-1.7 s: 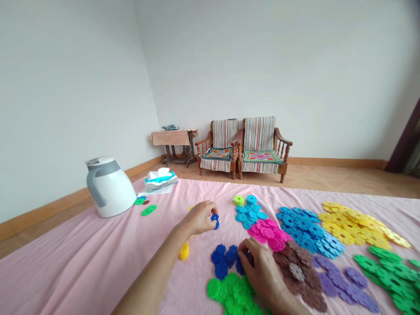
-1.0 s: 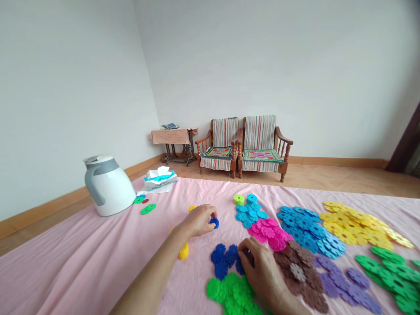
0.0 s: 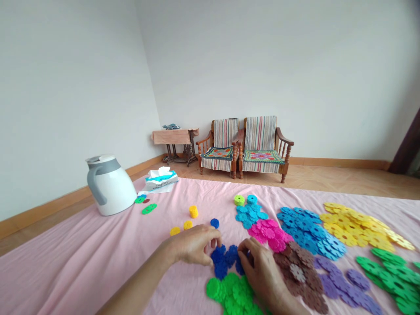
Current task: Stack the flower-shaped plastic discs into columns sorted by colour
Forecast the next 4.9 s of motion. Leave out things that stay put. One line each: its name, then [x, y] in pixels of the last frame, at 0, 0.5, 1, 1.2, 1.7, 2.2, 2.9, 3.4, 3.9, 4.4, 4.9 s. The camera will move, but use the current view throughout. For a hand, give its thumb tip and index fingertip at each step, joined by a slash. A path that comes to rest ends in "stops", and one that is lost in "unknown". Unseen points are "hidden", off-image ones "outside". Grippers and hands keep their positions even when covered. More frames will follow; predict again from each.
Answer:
dark blue flower disc: [220, 249] [213, 245] [215, 219] [214, 219] [214, 221] [215, 221] [215, 221] [215, 221] [215, 221] [215, 221] hidden
dark blue flower disc: hidden hidden [220, 250] [220, 250] [220, 250] [220, 250] [220, 250] [220, 250] [218, 252] [212, 215] [214, 220]
left hand: [210, 265]/[221, 251] [210, 251]/[217, 243] [214, 224]/[216, 219] [213, 224]/[216, 219] [213, 226]/[217, 221] [221, 233]/[220, 221] [220, 226]/[220, 218] [218, 255]/[227, 253] [217, 261]/[221, 251] [211, 221]/[213, 215] [214, 225]/[216, 220]

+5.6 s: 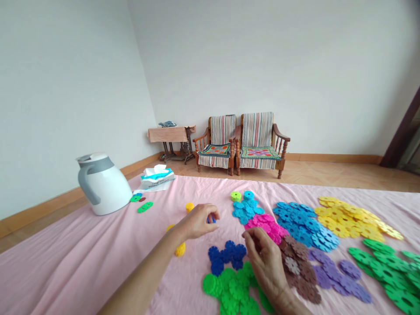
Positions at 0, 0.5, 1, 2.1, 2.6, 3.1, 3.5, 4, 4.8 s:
dark blue flower disc: [227, 254] [226, 253] [217, 227] [211, 218] [211, 218] [211, 218] [211, 218] hidden hidden
dark blue flower disc: [230, 245] [230, 245] [230, 245] [230, 245] [230, 245] [230, 248] [229, 247] [209, 214] [211, 217]
left hand: [217, 227]/[219, 223] [226, 267]/[228, 251] [216, 235]/[219, 228] [210, 222]/[214, 218] [229, 257]/[232, 245] [231, 259]/[232, 247] [229, 260]/[230, 246] [207, 219]/[209, 214] [209, 221]/[212, 216]
right hand: [246, 235]/[245, 243] [253, 231]/[251, 241] [250, 232]/[249, 242] [248, 232]/[246, 242] [248, 233]/[247, 244] [249, 232]/[248, 243] [251, 235]/[253, 243] [261, 230]/[260, 235] [256, 233]/[256, 240]

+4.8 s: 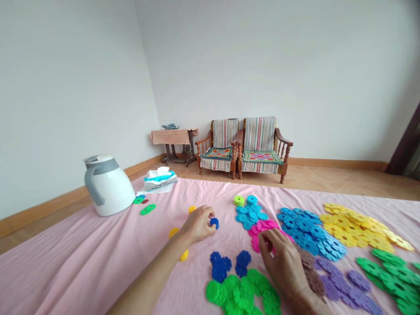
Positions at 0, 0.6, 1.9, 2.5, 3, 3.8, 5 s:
dark blue flower disc: [242, 261] [242, 261] [240, 261] [213, 219] [214, 220] [215, 221] hidden
dark blue flower disc: [245, 255] [245, 255] [245, 255] [245, 255] [245, 255] [245, 257] [214, 220]
left hand: [212, 225]/[215, 220] [215, 228]/[220, 222] [242, 274]/[241, 259] [212, 223]/[211, 217] [215, 223]/[213, 220] [251, 273]/[244, 255] [213, 224]/[214, 219]

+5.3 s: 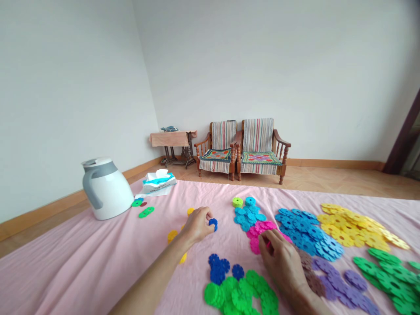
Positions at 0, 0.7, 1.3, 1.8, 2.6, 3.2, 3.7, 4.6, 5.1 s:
dark blue flower disc: hidden hidden hidden hidden hidden [220, 258] [207, 218] [212, 221] [213, 221]
left hand: [212, 226]/[212, 221] [217, 231]/[221, 226] [217, 227]/[217, 230] [216, 282]/[223, 262] [219, 253]/[223, 248] [223, 268]/[225, 259] [209, 224]/[209, 218] [216, 229]/[217, 224] [228, 269]/[229, 256]

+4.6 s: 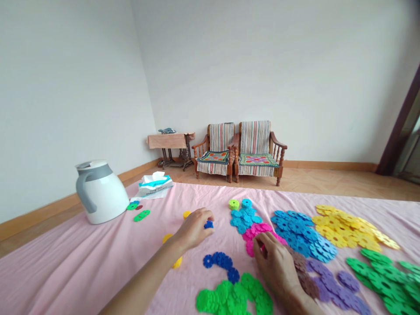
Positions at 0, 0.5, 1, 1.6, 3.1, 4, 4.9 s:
dark blue flower disc: [227, 262] [226, 263] [208, 220] [209, 224] hidden hidden hidden
dark blue flower disc: hidden hidden [226, 258] [226, 258] [208, 223] [209, 224] hidden
dark blue flower disc: hidden hidden [221, 260] [221, 260] [221, 260] [221, 260] [209, 224]
left hand: [212, 232]/[214, 227] [224, 273]/[225, 260] [208, 225]/[208, 219] [208, 227]/[208, 222] [206, 227]/[207, 217] [208, 227]/[210, 221] [209, 231]/[211, 223]

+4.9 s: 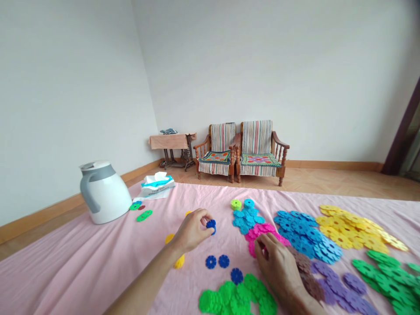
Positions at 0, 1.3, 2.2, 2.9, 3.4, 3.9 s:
dark blue flower disc: [224, 261] [223, 261] [209, 219] [210, 224] stops
left hand: [211, 231]/[213, 224] [223, 274]/[224, 260] [208, 223]/[210, 219] [205, 215]/[205, 206] unknown
right hand: [257, 243]/[258, 253] [257, 244]/[258, 253] [257, 243]/[258, 253] [257, 243]/[255, 250] [227, 222]/[225, 213] [218, 221]/[218, 215]

